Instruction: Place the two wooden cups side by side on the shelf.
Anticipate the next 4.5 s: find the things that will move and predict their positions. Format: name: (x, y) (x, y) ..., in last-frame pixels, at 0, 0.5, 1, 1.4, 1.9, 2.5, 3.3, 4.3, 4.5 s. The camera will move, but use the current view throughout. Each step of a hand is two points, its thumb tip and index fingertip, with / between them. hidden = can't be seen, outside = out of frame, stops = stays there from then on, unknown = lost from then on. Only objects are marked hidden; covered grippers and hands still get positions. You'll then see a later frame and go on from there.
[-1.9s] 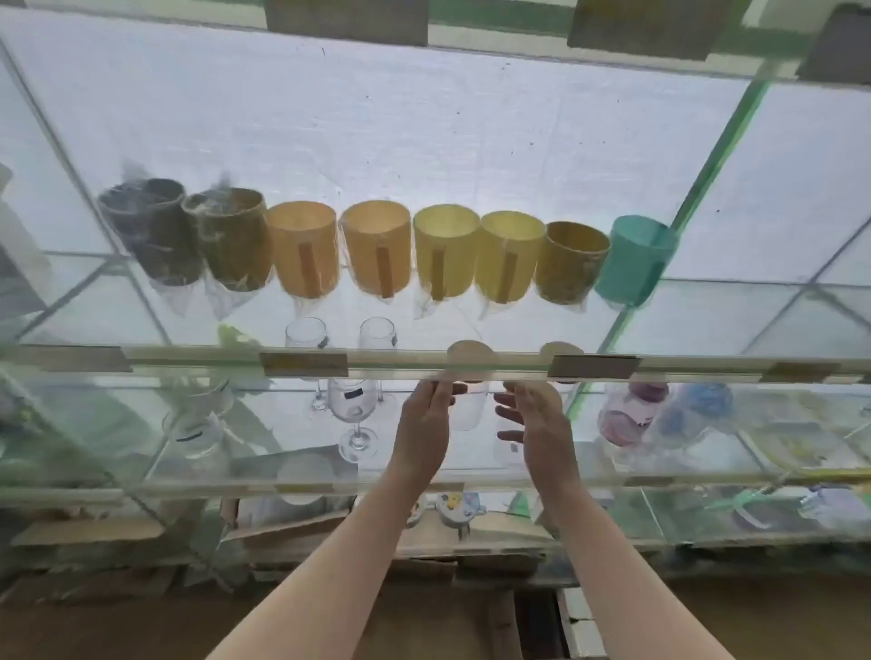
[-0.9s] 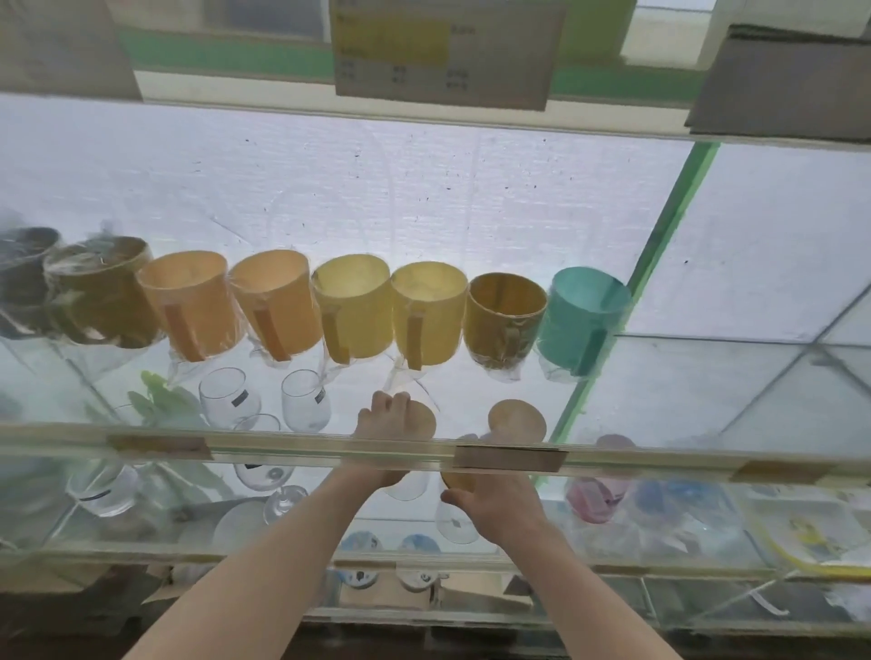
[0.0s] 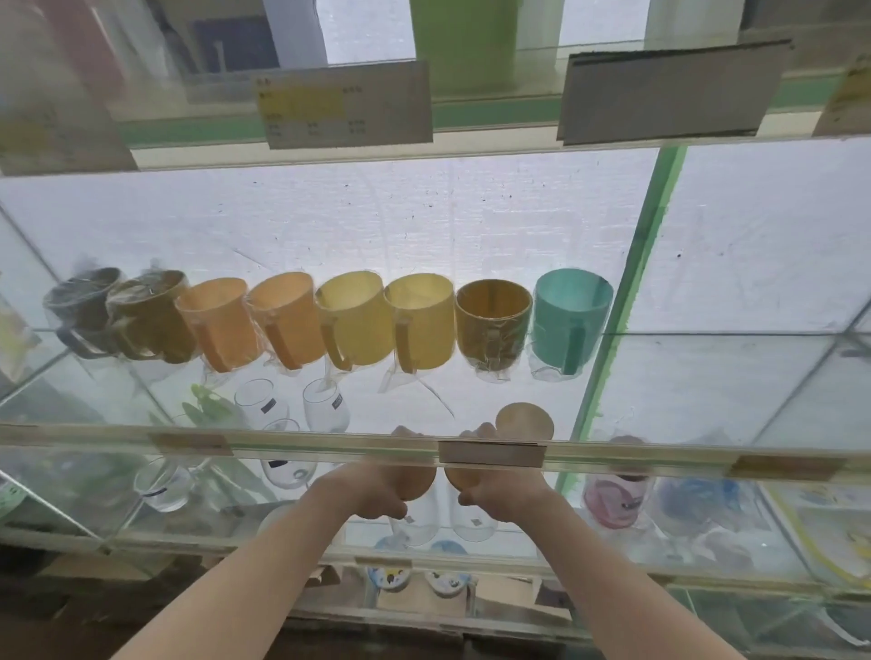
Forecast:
clear cup with wooden lid: (471, 504) (471, 504) (478, 504) (478, 502) (482, 503) (485, 503) (483, 502) (490, 496) (490, 496)
clear cup with wooden lid: (521, 438) (521, 438) (527, 446) (554, 495) (562, 506) (557, 507) stops
left hand: (394, 509)/(391, 491) (412, 498)/(412, 468) (483, 507)/(475, 449) (485, 502)/(473, 449) (492, 502)/(477, 448) (496, 502)/(481, 446) (435, 501)/(428, 449) (394, 518)/(366, 430) (320, 532)/(299, 460)
right hand: (457, 494)/(462, 449) (449, 500)/(462, 457) (529, 441)/(522, 442) (527, 456)/(542, 460) (530, 492)/(540, 456) (531, 490)/(541, 455) (474, 497)/(482, 454) (386, 463)/(386, 425) (335, 461)/(338, 425)

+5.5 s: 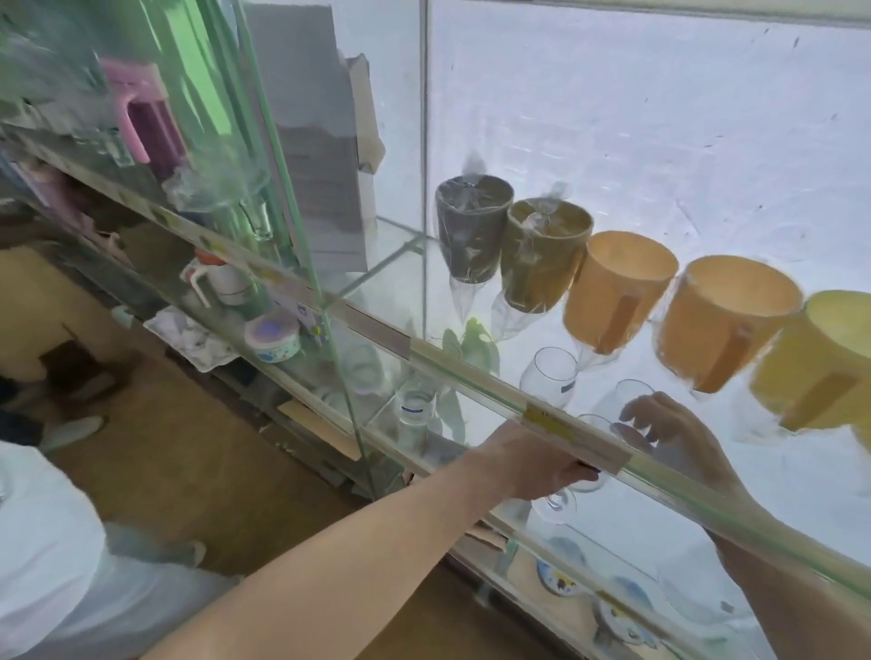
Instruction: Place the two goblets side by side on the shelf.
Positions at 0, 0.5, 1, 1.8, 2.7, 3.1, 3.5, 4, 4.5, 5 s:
clear goblet with black label: (578, 463) (584, 470) (590, 477) (596, 491) (596, 493) (591, 496) (591, 496) (571, 465) (577, 464) (578, 475)

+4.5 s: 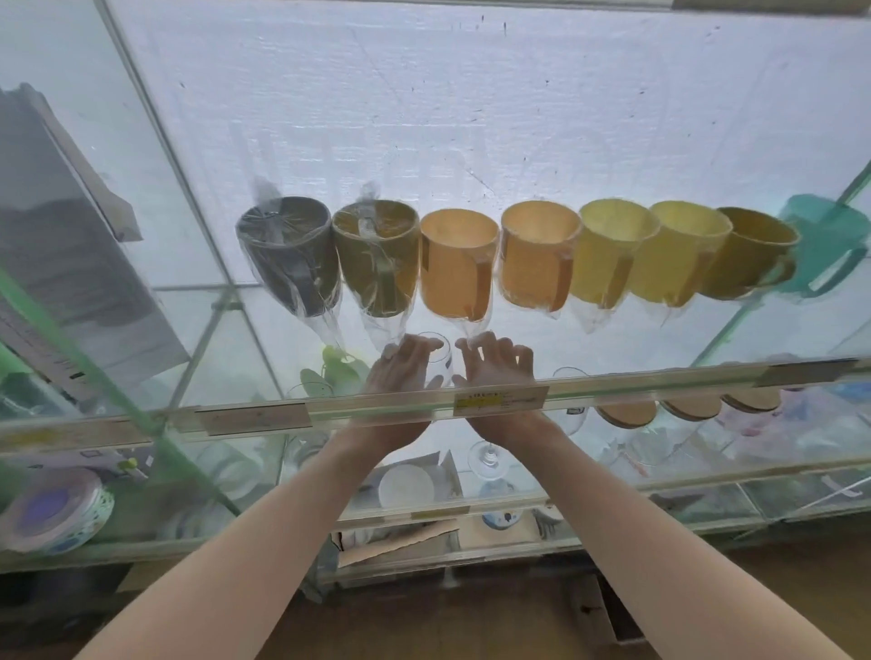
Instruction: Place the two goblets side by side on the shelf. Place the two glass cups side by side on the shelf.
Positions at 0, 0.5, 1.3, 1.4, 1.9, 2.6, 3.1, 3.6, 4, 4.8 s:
clear goblet with black label: (490, 419) (497, 427) (500, 429) (501, 429) (502, 429) (508, 428) (513, 429) (505, 426) stops
clear goblet with black label: (562, 407) (562, 407) (562, 407) (562, 407) (562, 407) (562, 407) (560, 427) (558, 426) stops
clear goblet with black label: (429, 365) (432, 366) (438, 437) stops
left hand: (435, 383)/(436, 353) (445, 382)/(440, 387) (437, 423)/(435, 426) (436, 425)/(435, 424) (436, 420)/(439, 419) (471, 452)/(424, 413) (524, 416)/(499, 391) (521, 399)/(514, 402) (526, 418)/(506, 398) (387, 552)/(391, 508)
right hand: (463, 372)/(470, 360) (493, 411)/(511, 389) (501, 422)/(512, 404) (502, 421)/(513, 403) (504, 411)/(510, 409) (521, 416)/(530, 382) (578, 410)/(577, 401) (580, 405)/(579, 411) (578, 419)/(582, 397) (400, 558)/(377, 532)

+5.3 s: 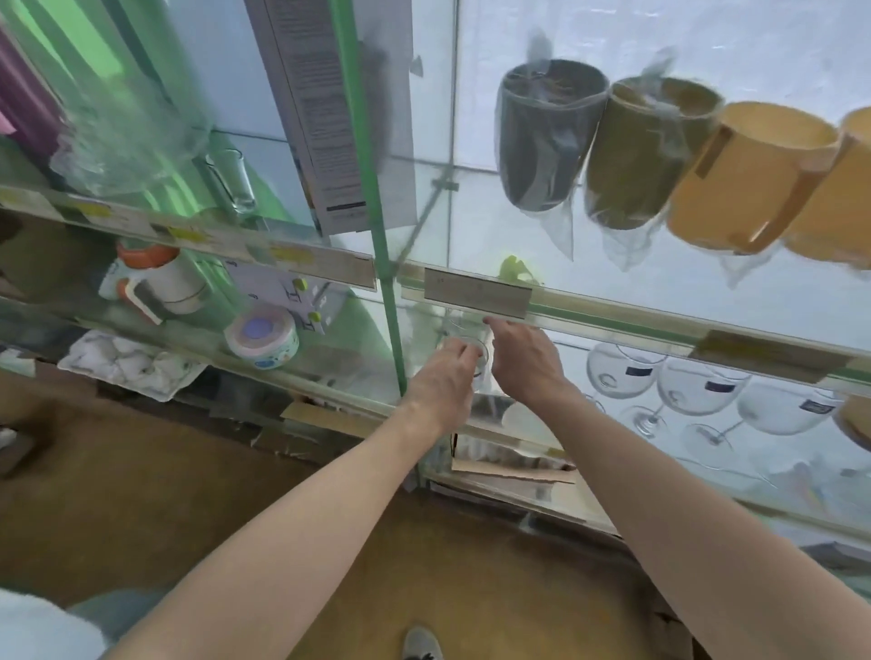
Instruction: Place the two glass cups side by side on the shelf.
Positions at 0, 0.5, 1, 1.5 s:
short clear glass cup: (495, 340) (505, 353) (520, 370) (520, 369)
left hand: (469, 382)/(482, 352) (464, 370)/(469, 372) (455, 368)/(467, 368) (457, 370)/(468, 365)
right hand: (510, 348)/(493, 334) (515, 355)/(496, 350) (511, 391)/(517, 393) (511, 390)/(515, 392)

